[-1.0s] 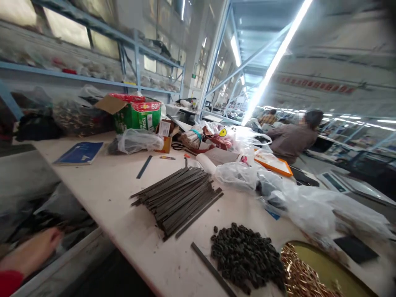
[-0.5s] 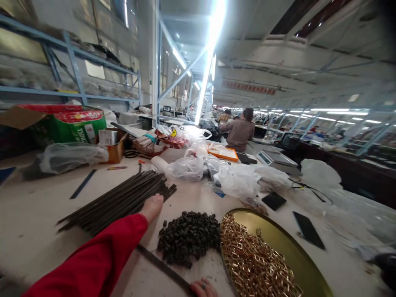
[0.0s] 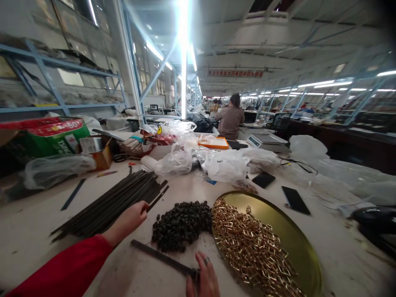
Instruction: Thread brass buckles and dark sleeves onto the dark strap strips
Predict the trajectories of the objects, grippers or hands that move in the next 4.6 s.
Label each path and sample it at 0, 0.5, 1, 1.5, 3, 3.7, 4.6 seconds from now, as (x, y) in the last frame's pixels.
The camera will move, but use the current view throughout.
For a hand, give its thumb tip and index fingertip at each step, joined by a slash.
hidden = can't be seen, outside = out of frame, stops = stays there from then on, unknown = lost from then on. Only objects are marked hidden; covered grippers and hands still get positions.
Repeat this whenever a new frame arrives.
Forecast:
dark strap strip: (135, 221) (178, 287) (167, 284) (162, 283) (176, 291) (184, 285) (197, 283)
small dark sleeve: hidden hidden hidden (196, 236) (205, 278) (198, 276) hidden
left hand: (144, 211)/(149, 209) outside/(185, 296) (175, 275)/(181, 276) (171, 265)/(179, 268) (182, 291)/outside (184, 287)/outside (193, 280)/(198, 280)
right hand: (193, 274)/(196, 255) (205, 249)/(204, 251) (209, 249)/(206, 242) (199, 238)/(195, 237) (206, 275)/(205, 265) (202, 277)/(203, 279) (190, 289)/(188, 282)

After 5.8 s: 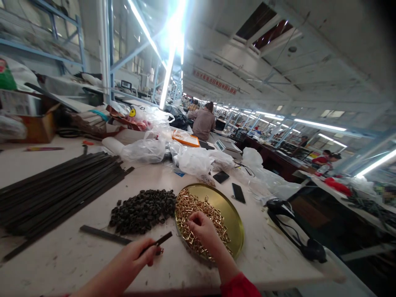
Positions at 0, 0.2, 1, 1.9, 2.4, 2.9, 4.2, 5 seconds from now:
dark strap strip: (153, 245) (153, 232) (140, 246) (138, 250) (141, 251) (138, 251) (145, 243) (142, 267)
brass buckle: (188, 221) (172, 233) (155, 245) (153, 248) (152, 255) (151, 254) (155, 249) (153, 261)
left hand: (160, 246)/(156, 260) (167, 229)/(165, 235) (153, 246)/(152, 249) (153, 251)/(149, 257) (155, 249)/(149, 260) (154, 247)/(146, 259) (149, 245)/(145, 259) (147, 271)/(149, 280)
right hand: (190, 222)/(190, 224) (173, 228)/(175, 228) (159, 239)/(155, 237) (153, 250)/(156, 250) (149, 257)/(153, 254) (148, 256)/(145, 255) (156, 248)/(158, 243) (155, 256)/(156, 255)

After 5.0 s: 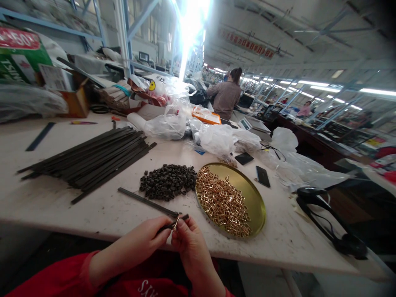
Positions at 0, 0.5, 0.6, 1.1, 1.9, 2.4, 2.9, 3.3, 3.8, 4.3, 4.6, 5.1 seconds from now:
dark strap strip: (167, 227) (166, 227) (170, 226) (175, 224) (176, 225) (183, 225) (178, 224) (178, 225) (171, 236) (176, 243) (177, 236) (177, 231)
brass buckle: (176, 224) (172, 227) (173, 226) (172, 227) (175, 227) (176, 223) (174, 226) (171, 226) (169, 235) (176, 240) (176, 234) (175, 234)
left hand: (171, 231)/(173, 238) (172, 230)/(174, 233) (173, 233)/(176, 233) (174, 229)/(168, 237) (174, 228)/(169, 234) (176, 229)/(172, 235) (170, 232)/(168, 238) (170, 226)/(168, 232) (171, 231)/(169, 236) (177, 240)/(171, 244) (178, 233)/(174, 239) (173, 232)/(172, 237)
right hand: (178, 221)/(179, 219) (176, 220)/(176, 230) (178, 220)/(178, 229) (176, 221)/(176, 228) (179, 218)/(178, 227) (178, 225)/(180, 227) (177, 222)/(177, 226) (176, 225)/(175, 221) (172, 237)/(170, 234) (178, 238)/(182, 238) (178, 233)/(180, 228) (177, 232)/(182, 228)

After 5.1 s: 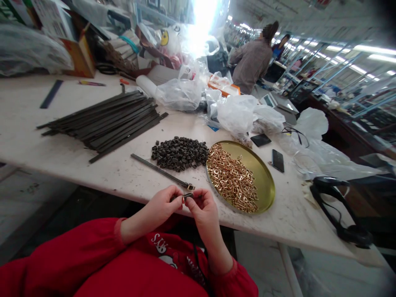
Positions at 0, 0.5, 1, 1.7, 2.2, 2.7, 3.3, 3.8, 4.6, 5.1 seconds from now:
dark strap strip: (187, 197) (184, 196) (183, 196) (178, 197) (172, 177) (183, 183) (177, 191) (179, 198) (176, 198) (184, 201)
brass buckle: (185, 200) (185, 195) (187, 190) (181, 198) (174, 177) hidden hidden hidden (191, 197) (198, 199)
small dark sleeve: hidden hidden hidden hidden (192, 165) (188, 181) (181, 194) (179, 199) hidden hidden
left hand: (184, 198)/(182, 202) (183, 197)/(183, 199) (183, 196)/(183, 198) (178, 198)/(188, 194) (178, 175)/(175, 184) (185, 182)/(183, 190) (178, 191)/(185, 180) (179, 190)/(182, 176) (183, 201)/(181, 202) (185, 201)/(179, 203)
right hand: (187, 198)/(193, 196) (184, 202)/(183, 199) (190, 198)/(187, 195) (188, 198)/(183, 200) (192, 166)/(189, 167) (189, 181)/(191, 184) (189, 200)/(187, 189) (183, 195)/(176, 184) (186, 197)/(184, 193) (188, 195)/(189, 197)

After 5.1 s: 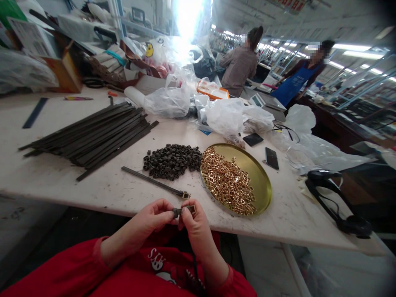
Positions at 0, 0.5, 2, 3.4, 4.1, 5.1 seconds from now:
dark strap strip: (177, 213) (177, 214) (171, 198) (133, 185) stops
dark strap strip: hidden hidden hidden (126, 138) (139, 155) (156, 193)
brass buckle: (191, 210) (187, 215) (181, 206) hidden (185, 199) (185, 199)
left hand: (178, 213)/(172, 216) (179, 215)/(172, 218) (167, 207)/(170, 214) (131, 141)/(131, 143) (139, 158)/(145, 159) (161, 195)/(168, 194)
right hand: (181, 207)/(183, 208) (179, 215)/(180, 214) (178, 212)/(180, 204) (172, 200)/(177, 185) (196, 181)/(191, 175) (189, 178)/(188, 177)

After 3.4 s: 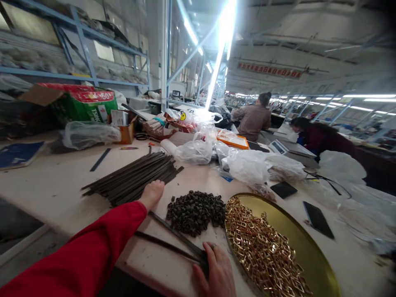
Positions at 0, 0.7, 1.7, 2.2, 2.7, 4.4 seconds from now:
dark strap strip: (160, 183) (170, 204) (184, 255) (157, 270) (144, 265) hidden
small dark sleeve: hidden hidden (216, 233) (220, 253) (214, 257) hidden
left hand: (163, 186)/(162, 188) (171, 207)/(174, 208) (189, 259)/(196, 258) (187, 262)/(194, 250) (181, 266)/(192, 249) unknown
right hand: (196, 264)/(202, 243) (224, 242)/(218, 232) (216, 237)/(215, 234) (222, 255)/(221, 246) (219, 258)/(219, 252) unknown

